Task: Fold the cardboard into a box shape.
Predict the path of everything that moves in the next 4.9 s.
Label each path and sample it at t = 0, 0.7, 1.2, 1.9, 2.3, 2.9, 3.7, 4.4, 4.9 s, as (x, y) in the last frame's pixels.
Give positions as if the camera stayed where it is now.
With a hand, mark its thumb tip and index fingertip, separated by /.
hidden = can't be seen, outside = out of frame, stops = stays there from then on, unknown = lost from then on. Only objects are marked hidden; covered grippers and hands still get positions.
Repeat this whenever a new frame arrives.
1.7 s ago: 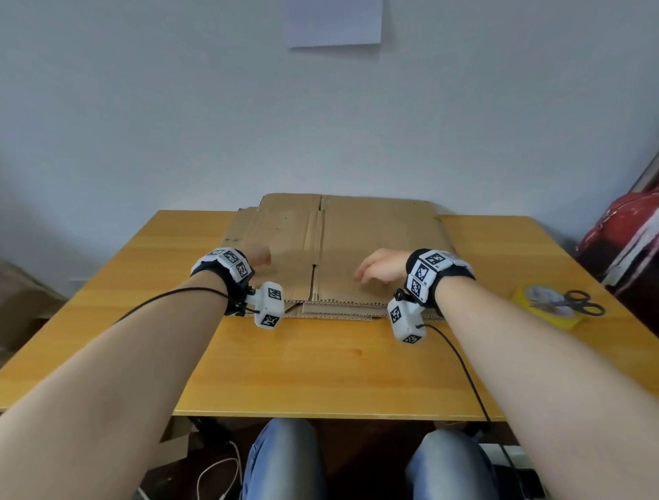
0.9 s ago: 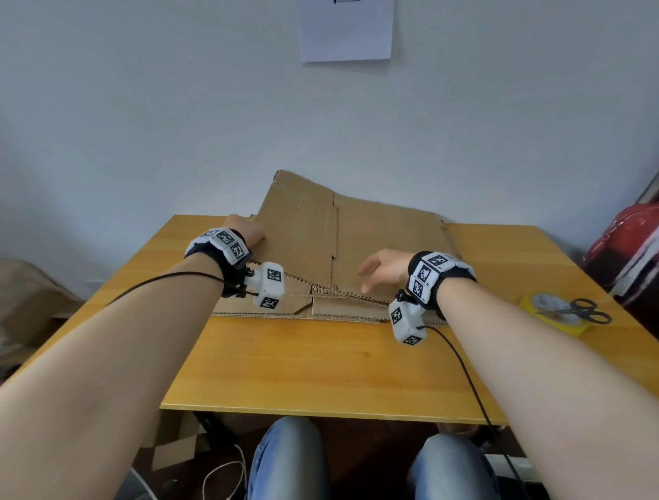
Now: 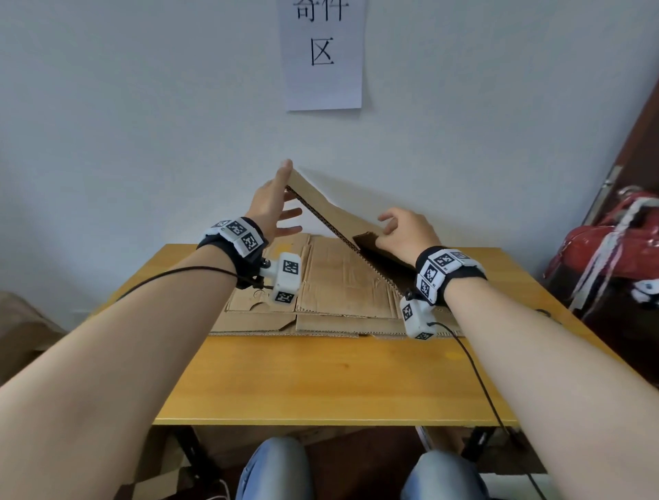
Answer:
brown cardboard box: (350, 235) (364, 231) (361, 226) (355, 231) (361, 231) (375, 224) (370, 223) (365, 218) (371, 222)
left hand: (289, 158)/(295, 181) (325, 211)/(304, 185) (290, 184)/(304, 164) (300, 186)/(301, 171) (314, 189)/(314, 178) (327, 190)/(323, 184) (316, 188)/(314, 185) (360, 185)/(314, 176) (339, 171)/(302, 183)
right hand: (377, 241)/(378, 220) (425, 198)/(435, 218) (437, 184)/(454, 202) (375, 168)/(360, 157) (355, 195)/(364, 171) (348, 259)/(346, 261) (340, 272)/(344, 268) (353, 248)/(356, 252) (448, 155)/(445, 176)

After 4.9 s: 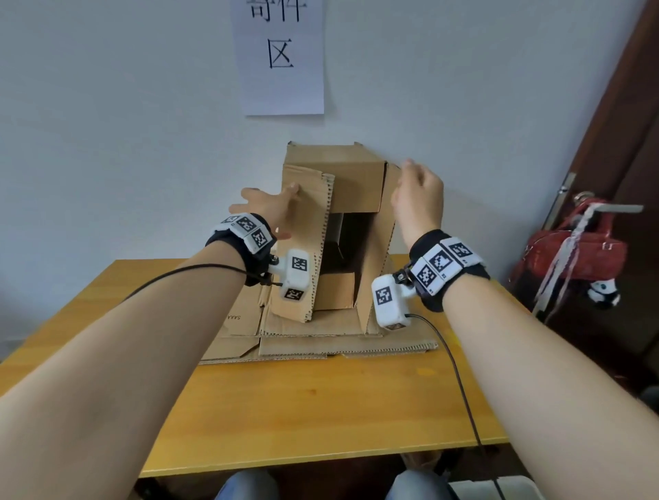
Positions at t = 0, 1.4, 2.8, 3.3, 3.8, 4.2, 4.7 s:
brown cardboard box: (335, 235) (334, 225) (328, 223) (317, 204) (289, 210) (283, 235) (289, 231)
left hand: (298, 182)/(260, 194) (333, 154)/(330, 153) (326, 157)/(321, 163) (242, 104)/(233, 111) (173, 129)/(164, 162) (184, 160)/(166, 192) (201, 170)/(197, 171)
right hand: (409, 166)/(407, 189) (357, 173)/(380, 156) (375, 194)/(388, 182) (419, 199)/(425, 188) (379, 172)/(407, 141) (366, 193)/(377, 161) (358, 193)/(366, 165)

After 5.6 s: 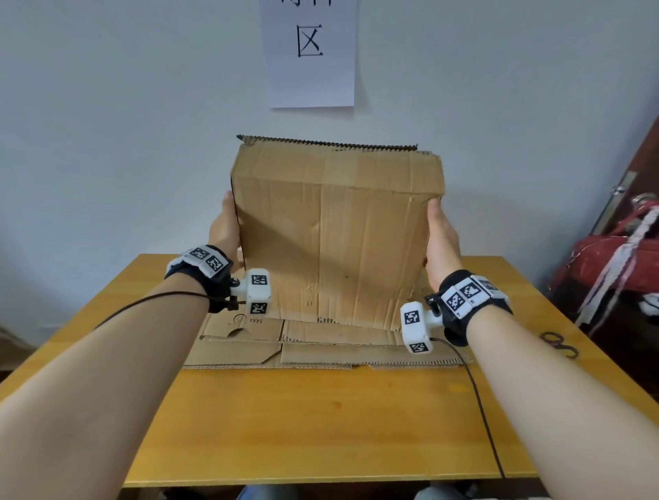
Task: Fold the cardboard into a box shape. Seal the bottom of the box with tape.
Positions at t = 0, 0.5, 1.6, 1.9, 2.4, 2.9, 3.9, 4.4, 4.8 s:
brown cardboard box: (335, 235) (336, 240) (333, 281) (331, 290) (332, 302) (333, 302) (329, 291) stops
black-handled scissors: (556, 344) (556, 344) (556, 344) (556, 344) (556, 344) (556, 344) (560, 344) (562, 343) (526, 330)
left hand: (229, 188)/(247, 210) (245, 237)/(257, 259) (226, 310)/(239, 323) (207, 248)/(225, 270) (272, 241)/(262, 210) (281, 238)/(274, 228) (456, 253)/(410, 225) (451, 254)/(409, 227) (448, 254)/(409, 229)
right hand: (433, 196)/(421, 207) (426, 251)/(412, 272) (427, 327)/(417, 334) (452, 274)/(438, 288) (420, 244)/(432, 197) (411, 245)/(413, 231) (512, 338)/(521, 341) (522, 341)/(531, 354) (514, 328)/(493, 311)

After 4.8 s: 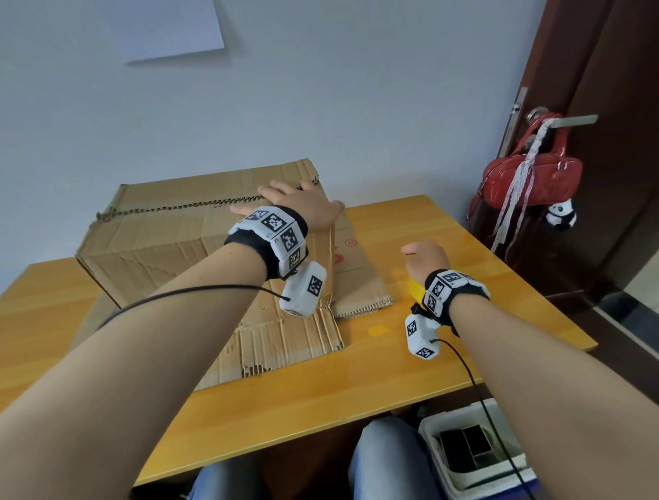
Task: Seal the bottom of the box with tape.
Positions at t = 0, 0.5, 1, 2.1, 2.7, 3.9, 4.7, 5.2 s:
brown cardboard box: (218, 266) (220, 268) (238, 275) stops
yellow roll of packing tape: (418, 289) (420, 285) (319, 145) (150, 178) (152, 174) (160, 176) (149, 178) (132, 149)
black-handled scissors: (433, 261) (400, 255) (400, 255) (400, 255) (400, 255) (400, 255) (400, 255) hidden
left hand: (338, 201)/(299, 181) (340, 195)/(294, 185) (261, 174)/(256, 183) (178, 169)/(187, 182) (181, 175)/(184, 182) (183, 185)/(189, 183) (176, 175)/(186, 188) (130, 140)/(130, 153)
right hand: (422, 261)/(404, 249) (430, 284)/(427, 278) (338, 160)/(330, 156) (186, 165)/(185, 176) (190, 171)/(182, 175) (195, 171)/(189, 169) (185, 181)/(179, 173) (171, 137)/(161, 133)

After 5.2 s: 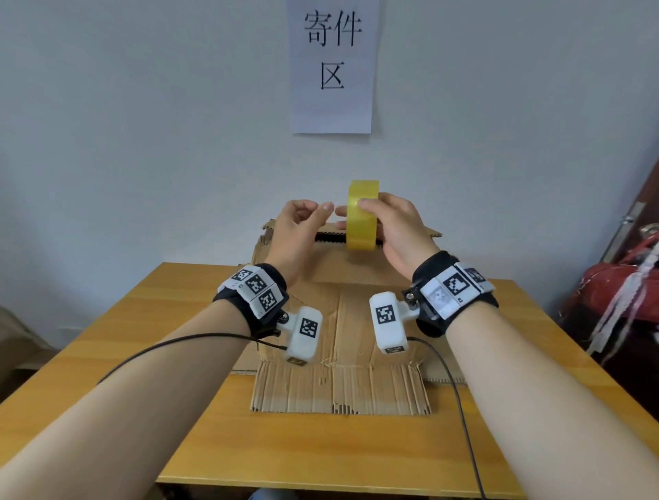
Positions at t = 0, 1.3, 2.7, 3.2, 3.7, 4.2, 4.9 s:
yellow roll of packing tape: (362, 214) (394, 223) (398, 248) (388, 232) (366, 230) stops
left hand: (333, 201)/(320, 208) (385, 184)/(393, 171) (388, 210)/(386, 216) (378, 196)/(376, 184) (354, 197)/(357, 199) (354, 202)/(357, 205) (350, 192)/(347, 197)
right hand: (360, 204)/(353, 200) (376, 231)/(375, 212) (383, 262)/(377, 248) (376, 235)/(367, 222) (355, 231)/(348, 221) (358, 223)/(353, 223) (352, 213)/(354, 222)

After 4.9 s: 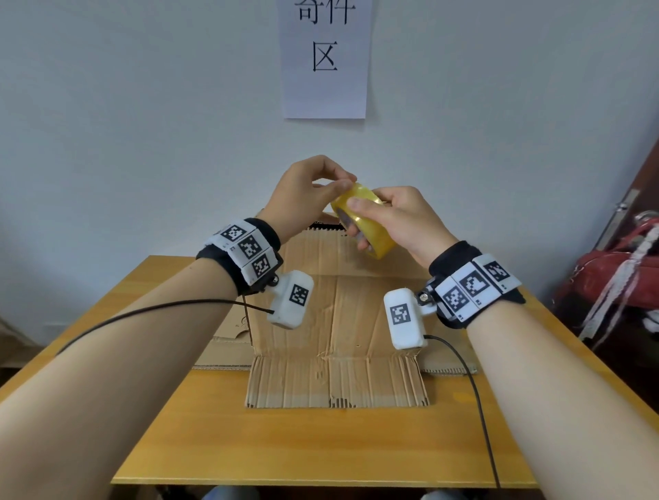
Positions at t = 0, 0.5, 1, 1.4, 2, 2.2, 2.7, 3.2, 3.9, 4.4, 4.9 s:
yellow roll of packing tape: (364, 220) (371, 213) (384, 217) (376, 219) (388, 217) (401, 219) (383, 241) (385, 236) (380, 239) (399, 234) (400, 244)
left hand: (347, 179)/(344, 184) (340, 178)/(334, 182) (359, 193)/(350, 195) (328, 174)/(325, 178) (333, 174)/(331, 172) (343, 179)/(341, 178) (322, 167)/(323, 165) (318, 173)/(322, 174) (292, 134)/(299, 137) (323, 124)/(322, 124) (283, 108)/(288, 111)
right hand: (349, 201)/(351, 211) (378, 170)/(392, 202) (391, 166)/(401, 197) (377, 170)/(396, 204) (419, 163)/(431, 202) (434, 163)/(426, 210) (391, 187)/(426, 222) (404, 200)/(424, 243) (380, 205)/(411, 242) (401, 190)/(426, 230) (391, 218)/(408, 256)

